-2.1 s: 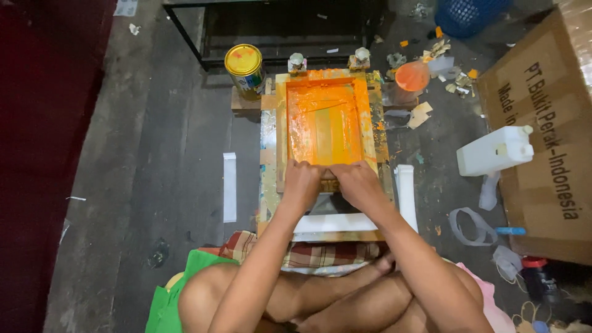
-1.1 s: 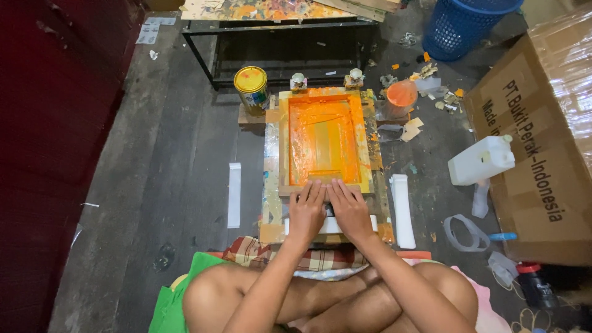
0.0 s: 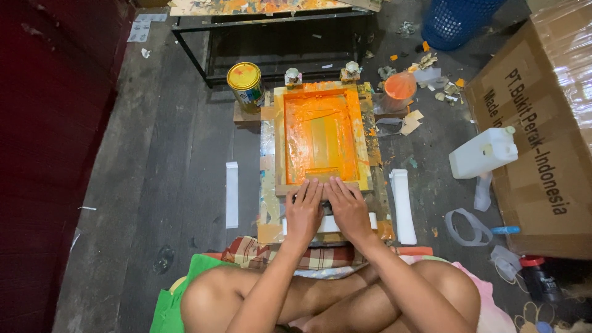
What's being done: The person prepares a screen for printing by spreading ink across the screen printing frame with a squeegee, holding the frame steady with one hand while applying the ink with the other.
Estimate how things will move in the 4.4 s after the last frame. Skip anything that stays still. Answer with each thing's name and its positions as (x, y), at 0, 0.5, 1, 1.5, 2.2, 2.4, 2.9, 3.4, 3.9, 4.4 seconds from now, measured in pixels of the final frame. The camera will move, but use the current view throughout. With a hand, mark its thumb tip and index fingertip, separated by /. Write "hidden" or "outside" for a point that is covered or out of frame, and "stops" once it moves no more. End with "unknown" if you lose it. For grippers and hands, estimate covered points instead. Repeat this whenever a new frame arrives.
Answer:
wooden squeegee: (323, 178) (322, 177) (322, 180) (319, 139) (318, 128) (320, 145) (323, 181) (324, 179) stops
left hand: (318, 203)/(322, 183) (317, 197)/(322, 184) (316, 191)/(322, 181) (309, 145)/(319, 139) (309, 130)/(317, 124) (311, 147)/(319, 142) (314, 193)/(318, 188) (318, 198)/(323, 183) stops
right hand: (336, 199)/(325, 182) (334, 199)/(324, 183) (336, 196)/(324, 182) (331, 151)/(320, 138) (331, 135)/(320, 124) (334, 152)/(321, 140) (339, 188)/(332, 187) (337, 195)/(324, 181) stops

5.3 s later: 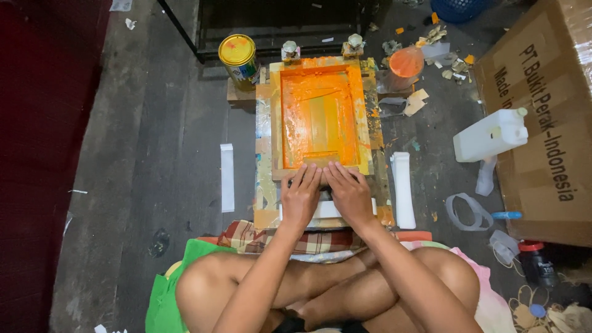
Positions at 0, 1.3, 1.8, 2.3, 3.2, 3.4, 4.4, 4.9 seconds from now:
wooden squeegee: (322, 161) (319, 115) (318, 100) (321, 137) (325, 164) stops
left hand: (314, 183)/(321, 169) (311, 121)/(318, 113) (310, 104)/(317, 95) (312, 145)/(318, 140) (316, 186)/(322, 168) (317, 186)/(323, 170) (318, 183)/(324, 168) (319, 181)/(325, 167)
right hand: (334, 185)/(324, 168) (331, 129)/(321, 113) (331, 111)/(321, 97) (335, 146)/(322, 134) (336, 184)/(330, 170) stops

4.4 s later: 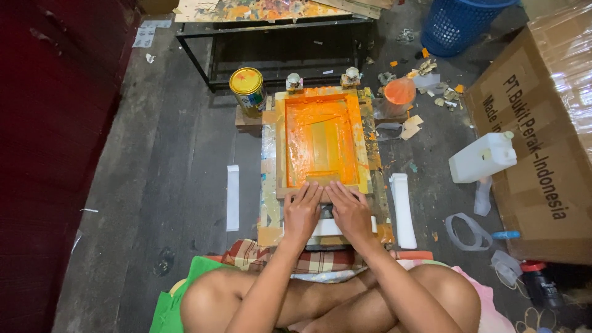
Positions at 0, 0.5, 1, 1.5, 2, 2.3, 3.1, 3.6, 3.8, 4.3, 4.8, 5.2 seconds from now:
wooden squeegee: (324, 179) (323, 179) (323, 180) (322, 181) (324, 181) (321, 145) (319, 139) (323, 173) (324, 184) (323, 181) stops
left hand: (317, 201)/(323, 187) (317, 199)/(323, 186) (317, 199)/(322, 188) (319, 200)/(322, 187) (319, 184)/(323, 178) (317, 150)/(320, 143) (312, 139)/(317, 136) (315, 182)/(318, 176) (314, 194)/(318, 187) (321, 195)/(326, 189) (325, 203)/(326, 188) (325, 204)/(326, 187)
right hand: (336, 206)/(326, 187) (335, 205)/(326, 186) (334, 205)/(326, 187) (334, 206)/(326, 188) (335, 188)/(324, 179) (330, 149)/(322, 143) (330, 148)/(320, 136) (333, 184)/(323, 171) (335, 194)/(329, 188) (333, 197)/(325, 188) stops

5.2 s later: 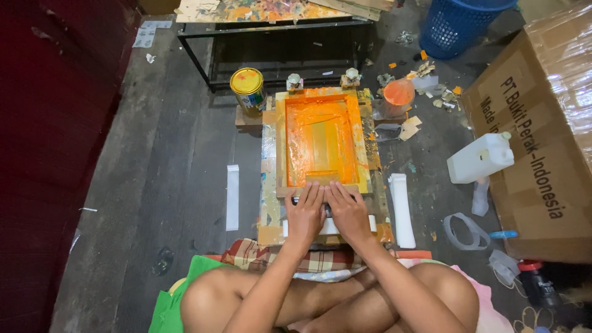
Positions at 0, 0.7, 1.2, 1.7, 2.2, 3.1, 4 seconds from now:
wooden squeegee: (323, 179) (323, 180) (323, 178) (323, 180) (320, 154) (318, 140) (326, 184)
left hand: (322, 204)/(323, 187) (322, 204)/(324, 186) (320, 205)/(322, 186) (318, 197)/(322, 183) (316, 160)/(319, 153) (310, 141)/(313, 140) (318, 191)/(319, 187)
right hand: (333, 199)/(324, 186) (329, 205)/(324, 187) (331, 204)/(325, 187) (331, 206)/(324, 186) (331, 166)/(321, 154) (331, 147)/(319, 138) (336, 191)/(333, 194)

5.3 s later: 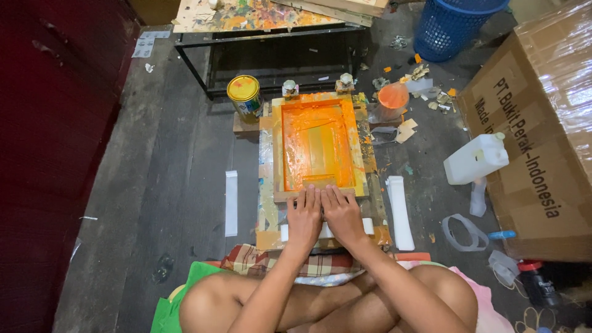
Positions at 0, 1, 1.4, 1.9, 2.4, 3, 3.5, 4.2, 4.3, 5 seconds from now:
wooden squeegee: (319, 183) (320, 183) (319, 183) (320, 187) (315, 137) (314, 138) (321, 186) stops
left hand: (319, 202)/(320, 188) (320, 202)/(320, 189) (317, 201)/(319, 189) (317, 198)/(319, 186) (306, 142)/(313, 135) (308, 142)/(312, 136) (311, 192)/(315, 190) (317, 205)/(323, 193) (318, 206)/(323, 194) (320, 210)/(321, 193)
right hand: (326, 200)/(322, 192) (326, 200)/(321, 191) (327, 199)/(321, 191) (326, 194)/(321, 189) (326, 146)/(316, 137) (323, 145)/(314, 136) (337, 193)/(330, 191) (335, 205)/(326, 193) (336, 207)/(326, 194) (336, 210)/(326, 193)

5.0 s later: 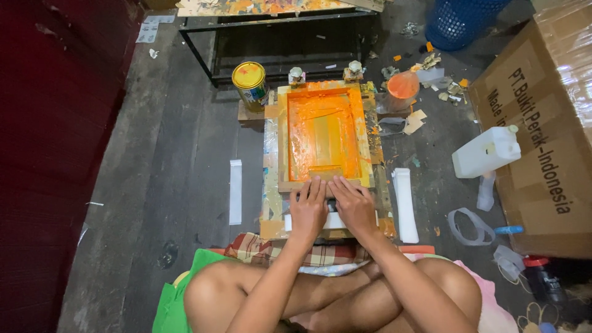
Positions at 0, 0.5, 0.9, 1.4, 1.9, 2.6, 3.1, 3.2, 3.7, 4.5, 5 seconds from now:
wooden squeegee: (326, 174) (325, 174) (325, 173) (325, 174) (325, 178) (320, 124) (321, 129) (322, 137) (327, 177) stops
left hand: (323, 198)/(325, 181) (324, 201)/(323, 180) (324, 200)/(323, 180) (319, 198)/(323, 181) (318, 184)/(324, 174) (310, 126)/(317, 119) (312, 131)/(317, 130) (311, 137)/(316, 140) (311, 177)/(319, 181) (322, 195)/(326, 183) (325, 198)/(325, 181)
right hand: (339, 198)/(329, 181) (338, 199)/(329, 182) (338, 199)/(329, 181) (338, 200)/(329, 183) (338, 192)/(330, 178) (333, 135)/(323, 121) (334, 141)/(323, 127) (335, 148)/(324, 136) (342, 186)/(336, 178) (338, 193)/(330, 184) (340, 192)/(330, 181)

